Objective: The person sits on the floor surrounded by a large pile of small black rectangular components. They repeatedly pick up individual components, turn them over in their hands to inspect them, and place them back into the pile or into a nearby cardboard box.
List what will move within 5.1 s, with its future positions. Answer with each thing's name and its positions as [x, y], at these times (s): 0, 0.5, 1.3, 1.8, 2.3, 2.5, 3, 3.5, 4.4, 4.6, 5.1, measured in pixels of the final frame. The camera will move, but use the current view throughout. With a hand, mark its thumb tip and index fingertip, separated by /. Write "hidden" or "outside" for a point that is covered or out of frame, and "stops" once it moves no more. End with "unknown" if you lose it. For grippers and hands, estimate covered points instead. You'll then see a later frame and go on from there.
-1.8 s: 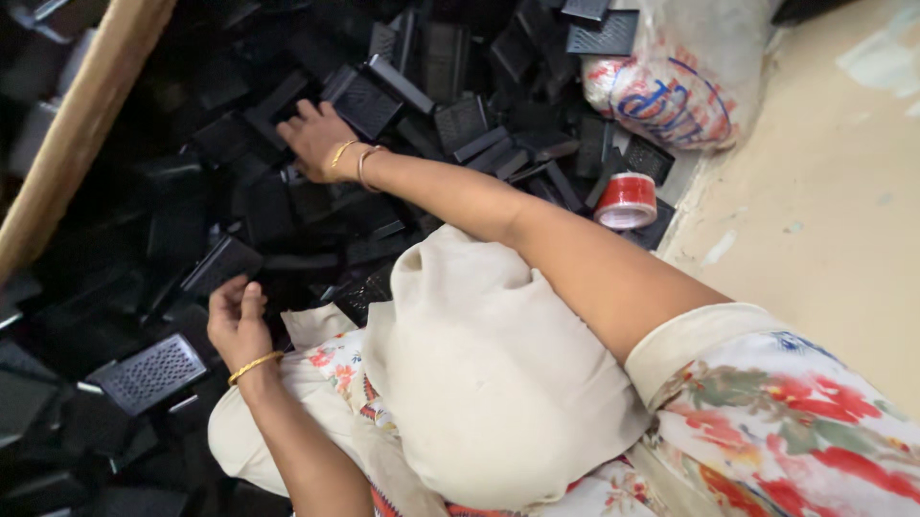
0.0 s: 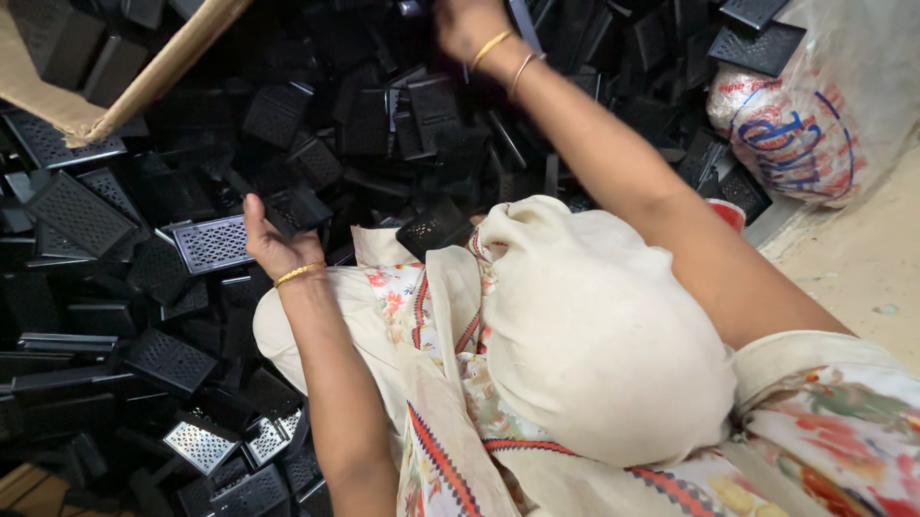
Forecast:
black perforated plastic case half: [295, 210] [297, 204] [369, 122] [365, 116] [362, 114] [374, 117] [354, 103] hidden hidden hidden hidden
black plastic case half: hidden hidden [394, 125] [377, 112] [374, 110] [384, 111] [360, 109] hidden hidden hidden hidden
black perforated plastic case half: hidden hidden hidden hidden hidden hidden hidden hidden [301, 116] [312, 114] [323, 133]
left hand: [249, 199]/[255, 173] [253, 192]/[257, 172] [402, 133]/[344, 106] [397, 137]/[342, 104] [394, 146]/[342, 106] [411, 144]/[359, 103] [342, 140]/[311, 123] [314, 137]/[307, 128] [314, 137]/[295, 112] [323, 137]/[304, 110] [346, 147]/[306, 111]

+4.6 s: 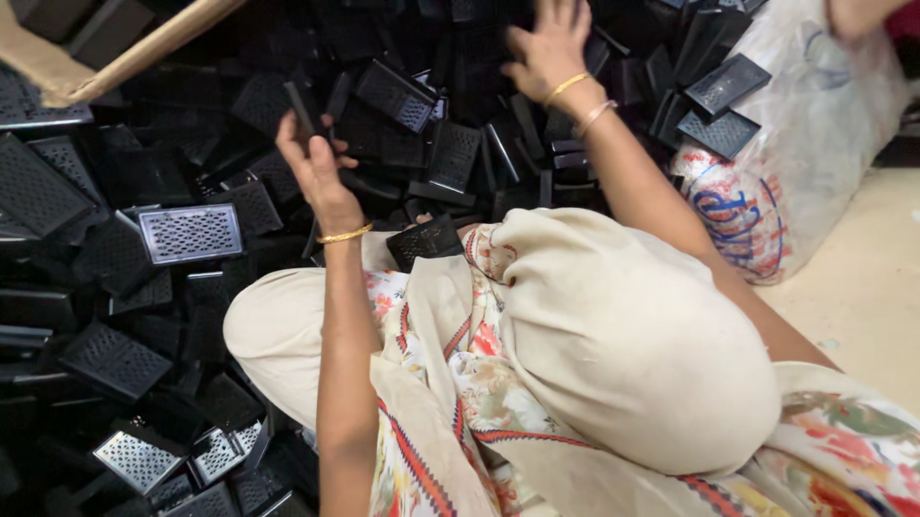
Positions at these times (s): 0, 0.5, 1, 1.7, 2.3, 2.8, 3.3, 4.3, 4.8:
black perforated plastic case half: [306, 115] [321, 137] [394, 142] [407, 138] [381, 123] hidden hidden hidden hidden
glossy black plastic case half: hidden [431, 89] [422, 130] [419, 131] [387, 130] hidden hidden hidden hidden
black plastic case half: hidden hidden hidden hidden hidden hidden [324, 135] [287, 140] [296, 132]
left hand: [316, 140]/[297, 109] [344, 154]/[304, 111] [409, 180]/[383, 133] [420, 179]/[397, 131] [370, 145]/[339, 123] [324, 134]/[309, 120] [352, 134]/[313, 106] [309, 135]/[272, 117] [317, 129]/[276, 110]
right hand: [510, 71]/[515, 40] [466, 121]/[415, 53] [461, 154]/[404, 58] [434, 177]/[381, 59] [399, 129]/[387, 101] unknown

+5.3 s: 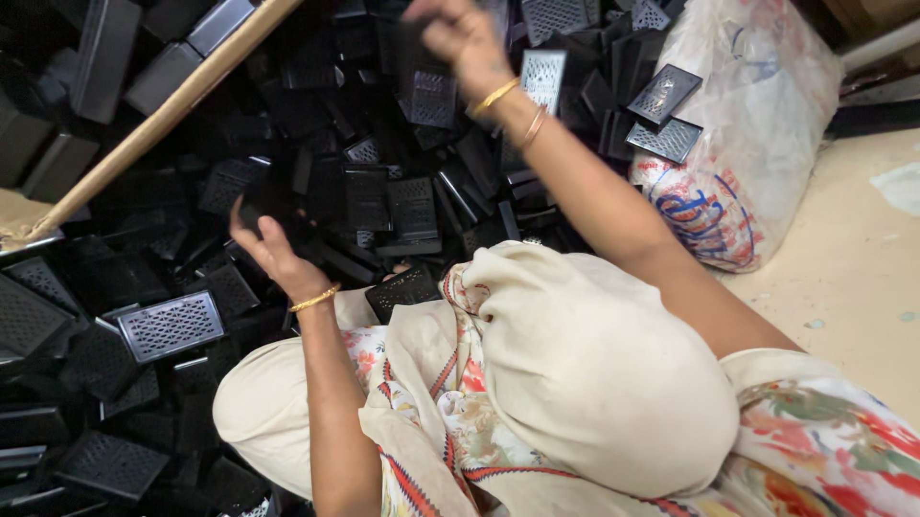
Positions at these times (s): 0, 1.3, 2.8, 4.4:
black plastic case half: [267, 210] [309, 204] hidden hidden
black plastic case half: [414, 50] [321, 198] hidden hidden
left hand: [267, 221]/[247, 198] [338, 217]/[291, 188] [297, 207]/[277, 196] [245, 228]/[244, 214]
right hand: [424, 37]/[413, 21] [333, 214]/[299, 162] unknown

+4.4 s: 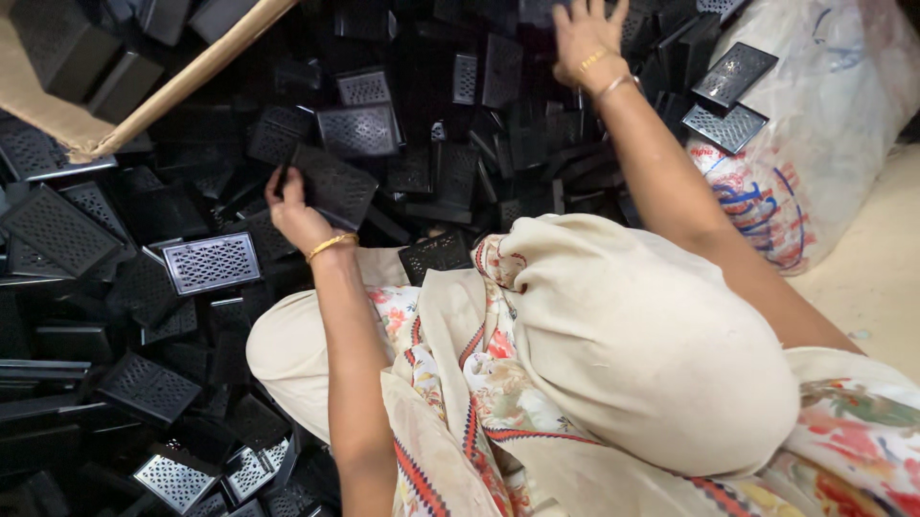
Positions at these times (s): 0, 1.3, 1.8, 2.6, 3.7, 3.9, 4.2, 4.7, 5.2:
black perforated plastic case half: [333, 185] [389, 142] [403, 137] hidden hidden hidden hidden hidden hidden
left hand: [291, 173]/[292, 159] [416, 171]/[368, 123] [441, 177]/[387, 127] [338, 157]/[316, 141] [358, 157]/[325, 131] [365, 155]/[327, 130] [369, 156]/[328, 132] [363, 153]/[321, 132] [361, 156]/[318, 134]
right hand: [562, 59]/[558, 5] [404, 148]/[366, 84] [413, 119]/[381, 65] outside unknown

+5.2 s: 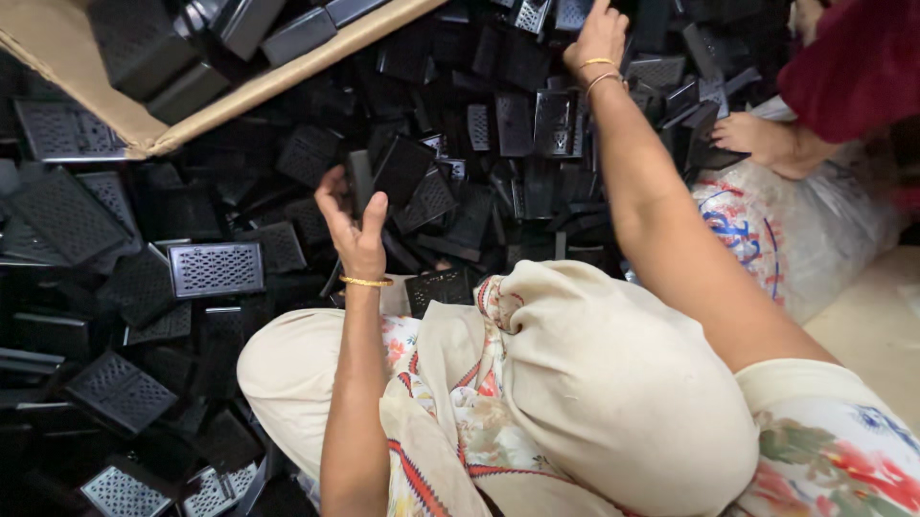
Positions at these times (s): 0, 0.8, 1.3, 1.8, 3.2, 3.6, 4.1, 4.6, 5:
black plastic case half: [361, 182] [369, 179] [403, 187] [390, 182] [404, 170] [411, 177] [429, 186] [425, 185] [393, 179]
black plastic case half: hidden [537, 67] [436, 194] [445, 197] [413, 175] [424, 184] [436, 189] [431, 187] [396, 185]
left hand: [381, 196]/[341, 169] [391, 196]/[352, 164] [433, 204]/[379, 160] [425, 191]/[360, 159] [404, 206]/[382, 181] [406, 209]/[393, 181] [426, 227]/[413, 187] [435, 227]/[412, 183] [387, 202]/[374, 185]
right hand: [572, 29]/outside [554, 90]/[554, 65] [450, 223]/[412, 136] [467, 140]/[429, 141] [421, 165]/[414, 126] [427, 190]/[417, 128] [434, 204]/[419, 125] [432, 179]/[415, 129] [419, 180]/[419, 150]

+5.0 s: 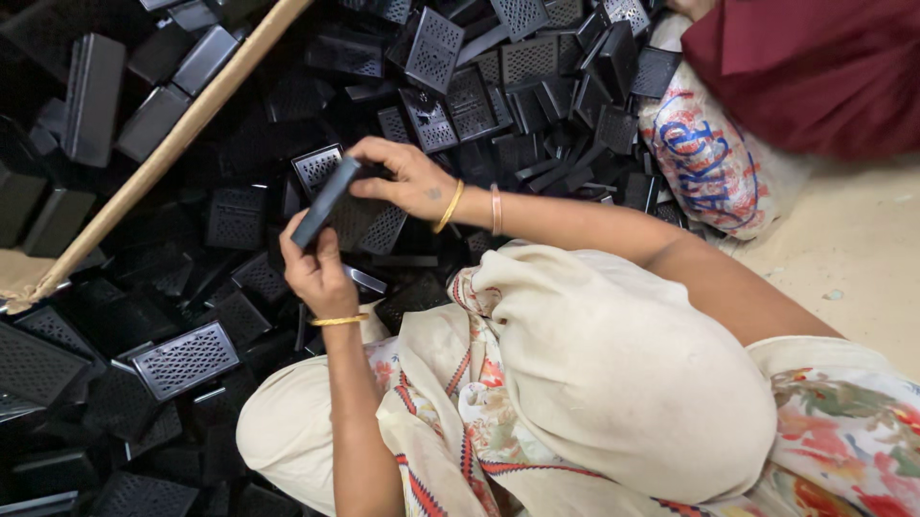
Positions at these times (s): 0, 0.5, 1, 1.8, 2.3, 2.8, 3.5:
black plastic case half: [326, 203] [339, 207] [347, 207] [352, 203] [337, 192] [344, 203] [350, 200]
black plastic case half: [332, 207] [345, 207] [353, 207] [359, 202] [349, 195] [351, 203] [357, 199]
left hand: [328, 227]/[310, 214] [363, 235]/[326, 203] [366, 238]/[329, 202] [369, 240]/[334, 199] [346, 224]/[322, 211] [360, 232]/[332, 208] [359, 240]/[336, 201]
right hand: [353, 193]/[343, 163] [355, 210]/[330, 148] [363, 230]/[321, 147] [369, 216]/[330, 128] [353, 179]/[333, 152] [352, 182]/[341, 152] [364, 201]/[333, 150]

